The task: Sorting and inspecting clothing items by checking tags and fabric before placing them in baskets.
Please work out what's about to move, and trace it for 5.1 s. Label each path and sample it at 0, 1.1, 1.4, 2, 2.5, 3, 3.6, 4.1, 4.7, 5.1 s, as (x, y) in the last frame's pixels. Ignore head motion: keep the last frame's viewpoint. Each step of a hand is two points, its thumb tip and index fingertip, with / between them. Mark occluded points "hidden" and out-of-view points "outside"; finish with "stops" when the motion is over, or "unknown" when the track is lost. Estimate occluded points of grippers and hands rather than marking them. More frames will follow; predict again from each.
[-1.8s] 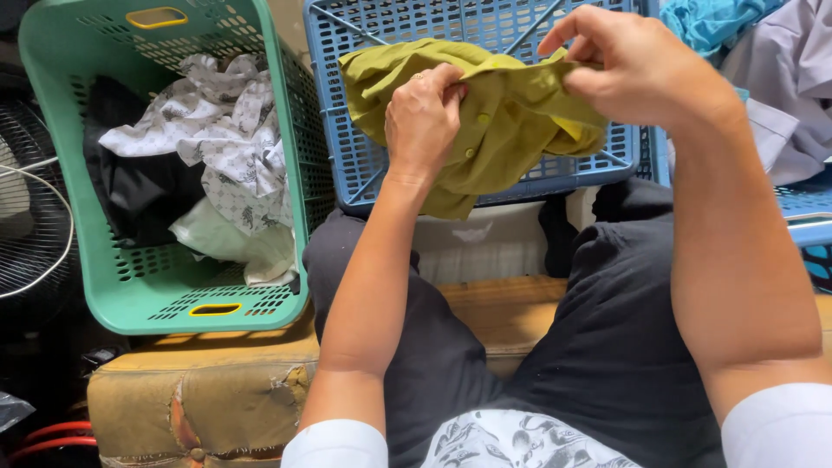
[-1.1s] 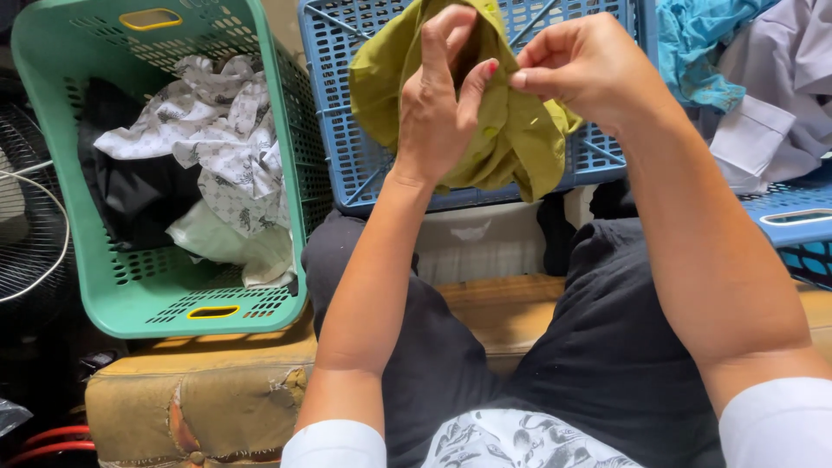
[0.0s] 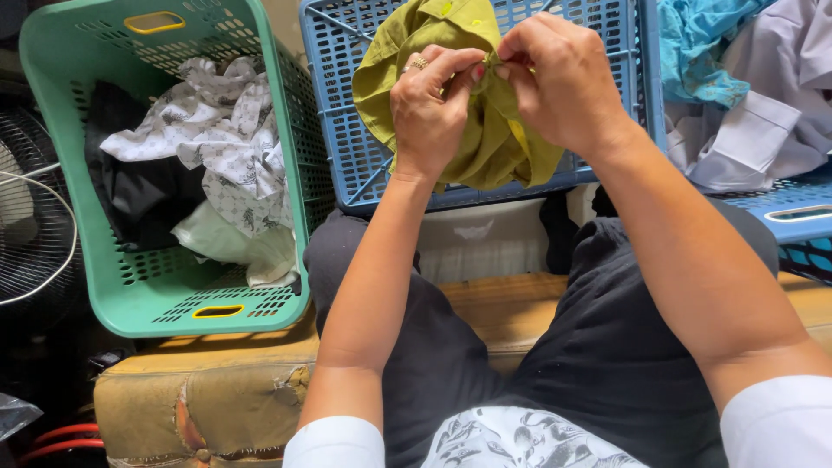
olive green buttoned garment: (478, 110) (489, 99) (496, 98) (496, 118) (491, 120) (494, 122) (498, 107) (495, 92) (483, 82) (497, 113)
left hand: (477, 67)/(484, 58) (469, 88)/(460, 53) (469, 88)/(490, 64) (491, 85)/(500, 55) (483, 76)/(486, 66) (484, 78)/(490, 64) (412, 122)/(395, 103) (464, 126)/(474, 119) (398, 133)/(410, 135) (488, 109)/(469, 97)
right hand: (511, 66)/(507, 59) (553, 78)/(548, 69) (583, 42)/(571, 1) (527, 48)/(535, 48) (523, 64)/(511, 56) (522, 54)/(519, 49) (628, 33)/(623, 27) (568, 52)/(580, 26) (618, 58)/(620, 39) (576, 53)/(591, 33)

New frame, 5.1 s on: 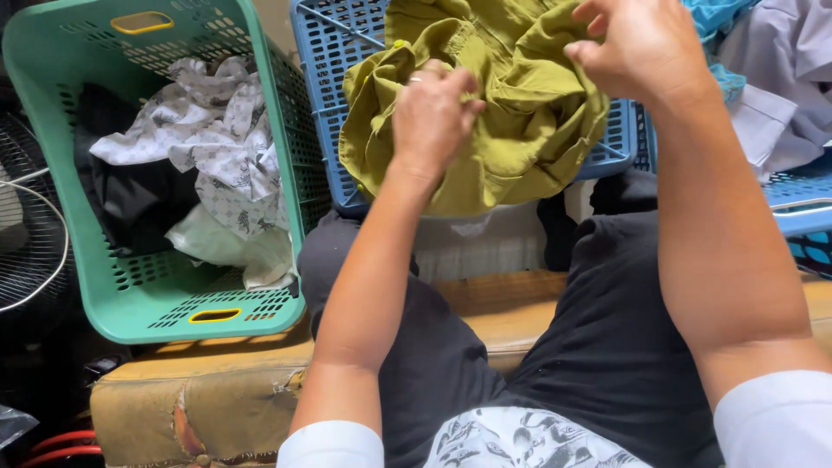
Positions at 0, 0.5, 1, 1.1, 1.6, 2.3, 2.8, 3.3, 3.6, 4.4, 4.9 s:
olive green buttoned garment: (494, 110) (488, 70) (471, 112) (457, 109) (465, 107) (489, 85) (460, 106) (464, 111) (468, 93) (473, 94) (457, 103)
left hand: (485, 106)/(466, 95) (514, 101)/(508, 103) (461, 41)/(464, 57) (440, 34)/(446, 49) (411, 27)/(417, 35) (461, 56)/(456, 53) (446, 59)/(461, 44) (479, 80)/(485, 64) (440, 79)/(450, 71) (456, 42)/(455, 48) (426, 20)/(428, 32)
right hand: (573, 49)/(588, 28) (559, 81)/(557, 46) (535, 59)/(527, 37) (531, 37)/(529, 36) (515, 34)/(507, 45) (538, 15)/(542, 16) (548, 92)/(515, 81) (523, 64)/(539, 28) (559, 7)/outside outside/(576, 3) (496, 58)/(503, 58)

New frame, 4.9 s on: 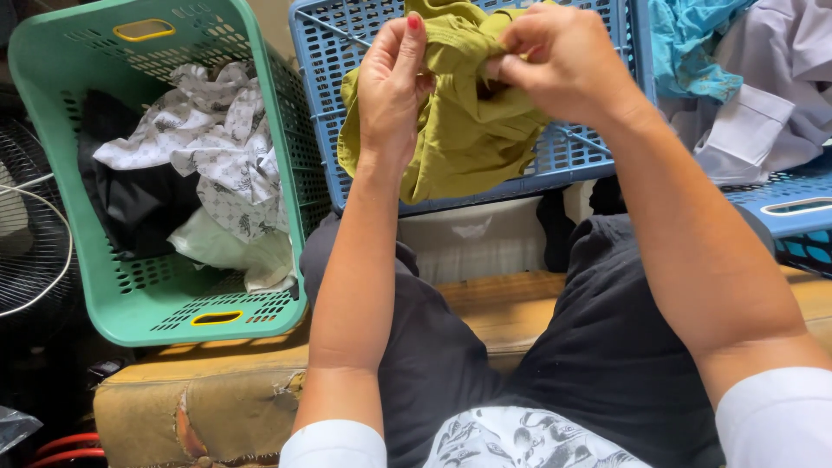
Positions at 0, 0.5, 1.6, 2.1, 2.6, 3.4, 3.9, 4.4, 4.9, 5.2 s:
olive green buttoned garment: (455, 107) (490, 85) (468, 95) (484, 75) (504, 65) (489, 65) (506, 72) (495, 66) (488, 71) (494, 75)
left hand: (423, 26)/(425, 37) (514, 89)/(503, 67) (455, 139)/(422, 121) (475, 71)/(477, 52) (422, 98)/(425, 90) (393, 81)/(405, 62) (496, 79)/(492, 67) (424, 38)/(422, 38) (402, 32)/(402, 25) (408, 34)/(411, 27)
right hand: (493, 61)/(500, 62) outside/(528, 19) unknown

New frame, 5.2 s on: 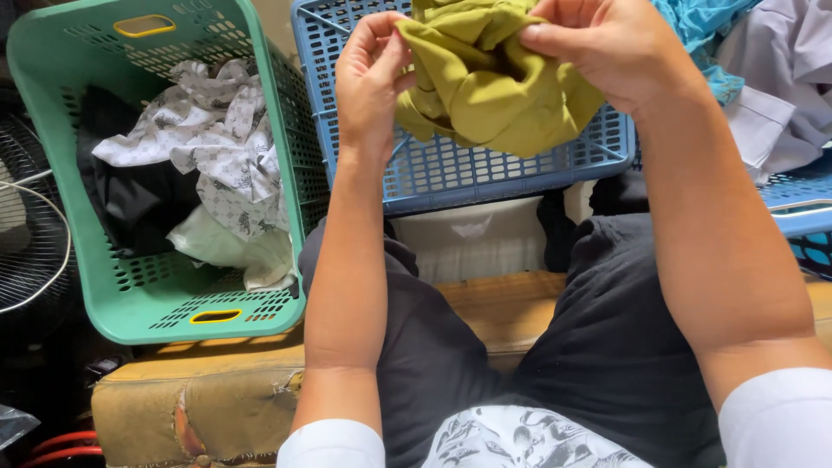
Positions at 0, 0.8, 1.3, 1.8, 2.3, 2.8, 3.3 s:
olive green buttoned garment: (494, 75) (501, 73) (486, 80) (503, 72) (475, 59) (470, 56) (495, 53)
left hand: (409, 34)/(412, 27) (467, 60)/(468, 54) (445, 41)/(460, 32) (430, 46)/(411, 53) (410, 47)/(397, 17) (405, 32)/(401, 17) (486, 95)/(446, 18)
right hand: (524, 38)/(525, 40) (540, 2)/(540, 16) (498, 70)/(482, 41) (603, 7)/outside (516, 107)/(509, 21) (557, 4)/outside (545, 3)/outside

